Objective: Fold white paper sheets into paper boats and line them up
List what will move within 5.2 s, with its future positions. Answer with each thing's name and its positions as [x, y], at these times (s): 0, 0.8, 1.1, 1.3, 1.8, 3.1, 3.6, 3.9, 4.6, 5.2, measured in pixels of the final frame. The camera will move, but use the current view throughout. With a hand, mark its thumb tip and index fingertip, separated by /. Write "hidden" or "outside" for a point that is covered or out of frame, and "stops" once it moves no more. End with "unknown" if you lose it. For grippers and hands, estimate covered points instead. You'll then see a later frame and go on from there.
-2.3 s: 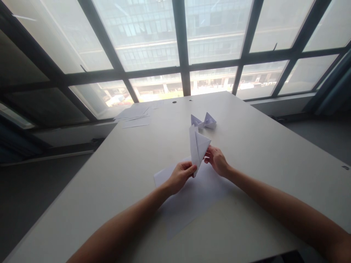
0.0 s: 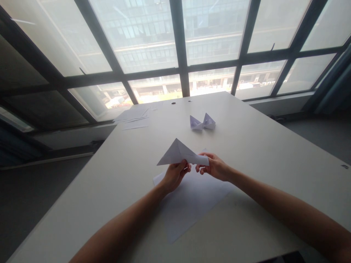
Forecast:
left hand: [186, 160]/[188, 166] [185, 160]/[187, 165] [188, 162]/[189, 166] [193, 167]/[193, 170] [197, 171]/[196, 172] [196, 169]/[197, 169] [197, 171]/[196, 170] [192, 163]/[191, 166] [191, 164]/[193, 167] [196, 172]/[195, 172]
right hand: [204, 157]/[196, 160] [202, 168]/[193, 166] [199, 162]/[195, 164] [198, 163]/[196, 166] [194, 170]/[200, 169] [198, 173]/[201, 179] [194, 171]/[200, 175] [200, 164]/[200, 174] [197, 166]/[194, 174] [196, 174]/[196, 177]

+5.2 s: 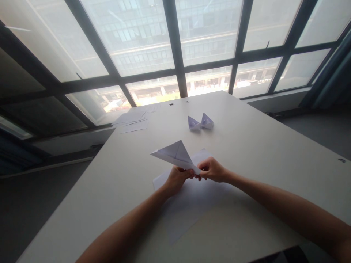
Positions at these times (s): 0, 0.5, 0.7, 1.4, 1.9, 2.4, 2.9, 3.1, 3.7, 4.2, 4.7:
folded white paper: [177, 156] [173, 153] [173, 153] [178, 150] [183, 145] [196, 144] [200, 146] [197, 145] [196, 147] stops
left hand: [195, 172]/[194, 173] [192, 164]/[192, 169] [190, 163]/[191, 168] [192, 166]/[193, 161] [191, 164]/[190, 172] [194, 164]/[195, 171] [191, 162]/[193, 169] [190, 161]/[190, 168] [187, 160]/[189, 166] [186, 159]/[190, 162] [186, 158]/[183, 152]
right hand: [196, 175]/[195, 178] [194, 170]/[196, 175] [194, 168]/[195, 173] [193, 167]/[195, 174] [191, 167]/[191, 173] [195, 159]/[198, 166] [195, 159]/[196, 167] [209, 145]/[202, 150] [210, 143]/[211, 145] [208, 144]/[209, 147] [208, 145]/[209, 149]

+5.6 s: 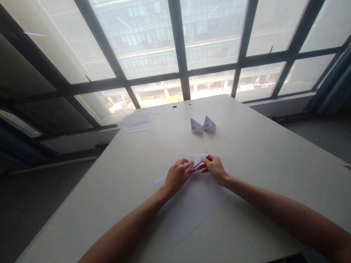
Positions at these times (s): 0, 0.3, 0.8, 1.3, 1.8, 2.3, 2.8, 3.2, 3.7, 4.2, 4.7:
folded white paper: [195, 160] [195, 158] [195, 156] [197, 156] [195, 161] [194, 165] [198, 164] [195, 175] [191, 167] [193, 170] [195, 176]
left hand: [194, 169]/[194, 162] [191, 164]/[194, 162] [191, 166]/[195, 157] [193, 168]/[196, 157] [194, 166]/[189, 149] [185, 164]/[187, 149] [194, 175]/[192, 151] [191, 162]/[195, 168] [186, 159]/[189, 161] [182, 158]/[185, 158] [191, 164]/[193, 166]
right hand: [200, 158]/[199, 160] [193, 164]/[193, 160] [193, 166]/[191, 156] [194, 166]/[192, 157] [197, 168]/[190, 166] [205, 165]/[197, 153] [208, 159]/[200, 153] [205, 166]/[193, 164] [198, 161]/[196, 159] [199, 163]/[199, 166] [198, 164]/[205, 170]

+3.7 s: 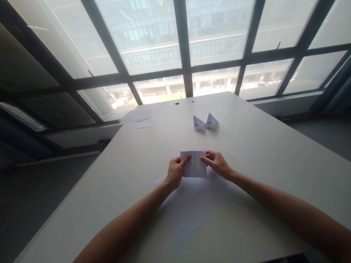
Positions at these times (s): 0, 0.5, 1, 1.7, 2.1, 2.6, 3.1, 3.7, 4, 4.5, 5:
folded white paper: [194, 164] [196, 166] [198, 173] [198, 175] [198, 174] [199, 170] [197, 178] [196, 159] [191, 154] [193, 155] [195, 152]
left hand: [190, 156]/[192, 158] [185, 154]/[188, 154] [194, 161]/[196, 163] [194, 161]/[195, 163] [194, 160]/[195, 163] [191, 157]/[193, 162] [197, 161]/[195, 167] [194, 158]/[196, 161] [189, 156]/[192, 158] [191, 158]/[195, 163] [196, 161]/[197, 163]
right hand: [201, 158]/[199, 156] [203, 160]/[202, 163] [201, 161]/[208, 167] [201, 160]/[202, 167] [204, 155]/[211, 166] [201, 161]/[202, 166] [198, 164]/[202, 169] [205, 152]/[204, 156] [197, 164]/[198, 168] [197, 164]/[198, 168] [199, 161]/[202, 166]

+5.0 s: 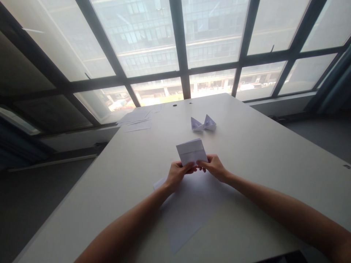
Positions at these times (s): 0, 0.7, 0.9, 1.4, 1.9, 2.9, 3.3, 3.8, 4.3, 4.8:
folded white paper: [192, 153] [192, 160] [198, 166] [198, 171] [196, 169] [195, 159] [197, 164] stops
left hand: [193, 162]/[195, 165] [187, 158]/[190, 159] [193, 163]/[196, 164] [192, 163]/[197, 164] [182, 155]/[192, 159] [192, 168]/[199, 158] [190, 172]/[200, 167] [193, 171]/[197, 170] [190, 164]/[191, 166] [188, 161]/[189, 162]
right hand: [197, 162]/[200, 167] [199, 159]/[202, 164] [203, 155]/[202, 158] [201, 159]/[203, 163] [205, 156]/[210, 163] [203, 164]/[202, 170] [205, 166]/[200, 162] [205, 166]/[203, 167] [203, 158]/[202, 161] [201, 156]/[200, 158]

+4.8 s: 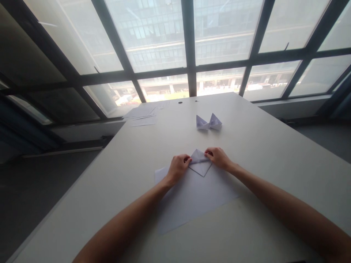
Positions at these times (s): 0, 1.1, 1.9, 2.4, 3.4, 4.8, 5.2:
right hand: [205, 154]/[204, 156] [207, 154]/[207, 156] [203, 157]/[206, 156] [205, 152]/[208, 155] [208, 149]/[209, 152] [204, 154]/[207, 162] [212, 144]/[206, 154]

